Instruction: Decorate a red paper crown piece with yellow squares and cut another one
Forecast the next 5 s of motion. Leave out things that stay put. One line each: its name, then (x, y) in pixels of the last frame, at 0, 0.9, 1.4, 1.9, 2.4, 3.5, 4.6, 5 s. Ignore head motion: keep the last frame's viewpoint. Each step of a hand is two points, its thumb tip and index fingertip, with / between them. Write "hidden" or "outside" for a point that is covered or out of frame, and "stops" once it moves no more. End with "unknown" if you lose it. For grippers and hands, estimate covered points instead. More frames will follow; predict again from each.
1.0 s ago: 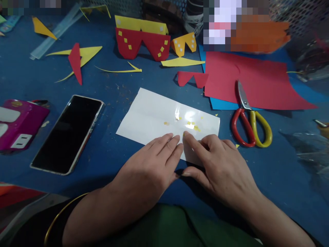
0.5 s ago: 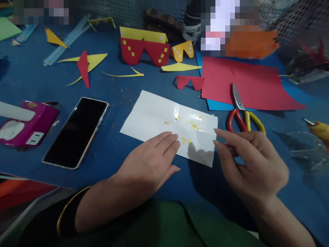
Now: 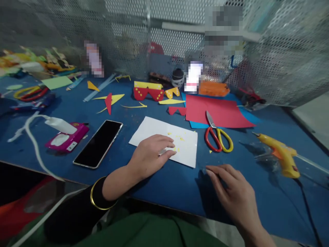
small red paper crown cutout: (177, 110) (183, 106) (201, 139) (197, 133) (194, 136) (191, 126) stops
yellow hot glue gun: (280, 151) (280, 151) (280, 151) (280, 151) (276, 147) outside (237, 147) (238, 149)
left hand: (175, 151)/(175, 148) (184, 105)/(183, 107) (204, 135)/(206, 138) (200, 130)/(202, 132) (198, 129)/(201, 134) (195, 119)/(194, 122) (192, 124)/(194, 125) (193, 124)/(195, 126)
right hand: (207, 172)/(205, 168) (205, 174)/(201, 172) (216, 142)/(211, 143) (243, 145)/(241, 143) (270, 158)/(281, 172) (311, 196)/(298, 185) (218, 151)/(214, 140) (216, 153)/(213, 142)

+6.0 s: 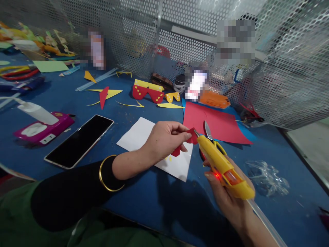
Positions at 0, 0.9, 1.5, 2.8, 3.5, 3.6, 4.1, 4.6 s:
right hand: (206, 169)/(207, 164) (206, 170)/(208, 166) (206, 169)/(209, 168) (205, 167)/(209, 169) (206, 168)/(211, 171) (207, 168)/(210, 170) stops

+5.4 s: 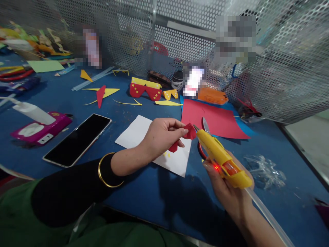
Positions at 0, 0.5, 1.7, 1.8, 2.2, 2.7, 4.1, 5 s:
small red paper crown cutout: (185, 134) (184, 133) (179, 128) (179, 128) (178, 124) (174, 124) (160, 127) (163, 134)
yellow hot glue gun: (224, 159) (244, 159) hidden hidden (276, 167) (276, 171) stops
left hand: (187, 130)/(188, 133) (186, 129)/(187, 131) (186, 122)/(184, 126) (187, 123)/(184, 126) (183, 120)/(182, 122) (176, 119)/(178, 121) (162, 122)/(163, 122) (166, 129)/(165, 127)
right hand: (205, 162)/(208, 162) (226, 162)/(216, 162) unknown

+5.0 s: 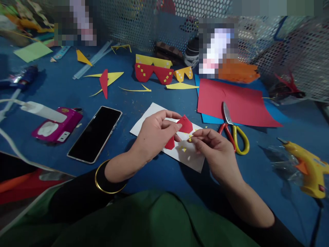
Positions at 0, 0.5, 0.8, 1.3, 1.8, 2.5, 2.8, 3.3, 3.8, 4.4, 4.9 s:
small red paper crown cutout: (181, 128) (188, 135) (190, 136) (188, 133) (190, 134) (191, 135) (192, 134) (191, 134) (193, 136) (190, 142) (191, 144)
tiny yellow paper square: (190, 139) (194, 143) (195, 143) (196, 142) (193, 141) (196, 141) (194, 141) (198, 140) (197, 141) (196, 140) (194, 139)
left hand: (185, 124)/(183, 119) (189, 133)/(185, 128) (190, 136)/(183, 134) (192, 137)/(191, 140) (194, 141)/(191, 143) (194, 140)/(191, 142) (193, 140)/(191, 143) (193, 141)/(192, 142) (188, 143)/(192, 145) (194, 140)/(193, 137) (196, 142)/(193, 140)
right hand: (191, 138)/(193, 136) (195, 141)/(193, 137) (196, 141)/(195, 141) (198, 139)/(198, 136) (197, 142)/(197, 139) (201, 140)/(198, 139) (198, 141)/(196, 142) (201, 140)/(199, 144) stops

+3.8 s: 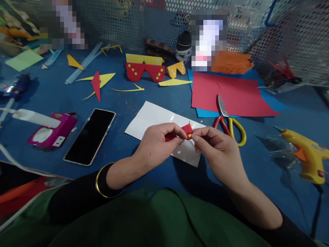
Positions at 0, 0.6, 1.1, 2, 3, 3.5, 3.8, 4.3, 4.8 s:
small red paper crown cutout: (186, 131) (183, 137) (183, 139) (184, 141) (183, 138) stops
tiny yellow paper square: (190, 136) (189, 135) (187, 134) (187, 135) (185, 130) stops
left hand: (181, 139)/(185, 140) (186, 135)/(186, 132) (189, 137)/(186, 135) (189, 137)/(186, 137) (186, 134)/(185, 132) stops
right hand: (192, 135)/(192, 139) (194, 136)/(192, 140) (192, 135)/(191, 140) (192, 136)/(191, 140) (194, 144)/(188, 133) (194, 146)/(190, 134) (190, 148)/(185, 139) (190, 148)/(186, 138) (191, 138)/(194, 129)

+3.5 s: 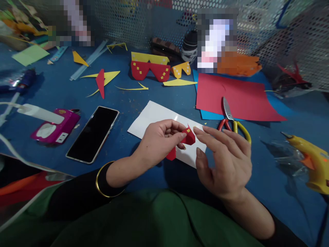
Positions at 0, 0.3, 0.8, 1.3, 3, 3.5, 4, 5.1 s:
yellow hot glue gun: (314, 158) (314, 158) (314, 158) (314, 158) hidden (286, 191) (227, 176) (224, 173)
right hand: (199, 148)/(195, 136) (195, 151)/(190, 142) (195, 151)/(191, 141) (196, 140)/(199, 131) unknown

